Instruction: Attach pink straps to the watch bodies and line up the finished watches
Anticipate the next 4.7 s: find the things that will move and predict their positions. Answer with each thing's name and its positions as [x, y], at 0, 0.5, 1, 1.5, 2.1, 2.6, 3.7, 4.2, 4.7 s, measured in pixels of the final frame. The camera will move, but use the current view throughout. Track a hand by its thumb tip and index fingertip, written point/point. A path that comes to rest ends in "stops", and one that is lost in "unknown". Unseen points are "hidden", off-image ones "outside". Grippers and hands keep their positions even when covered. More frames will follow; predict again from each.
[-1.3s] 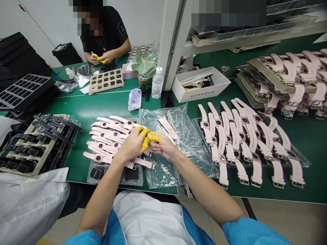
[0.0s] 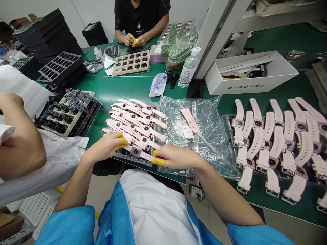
pink watch strap: [190, 120] [185, 114] [184, 118] [171, 118] [171, 122] [170, 120] hidden hidden [174, 109]
dark square watch body: [126, 150] [124, 150] [123, 150] [165, 111] [165, 114] [164, 116] hidden hidden hidden
left hand: [120, 143]/[127, 146] [127, 150]/[125, 150] [121, 151]/[121, 154] [163, 114]/[170, 107] [162, 119]/[173, 110] [165, 120]/[171, 115] unknown
right hand: [152, 162]/[162, 166] [180, 117]/[181, 118] [185, 119]/[187, 122] [171, 118]/[169, 120] [172, 115]/[170, 123] [171, 114]/[171, 124] unknown

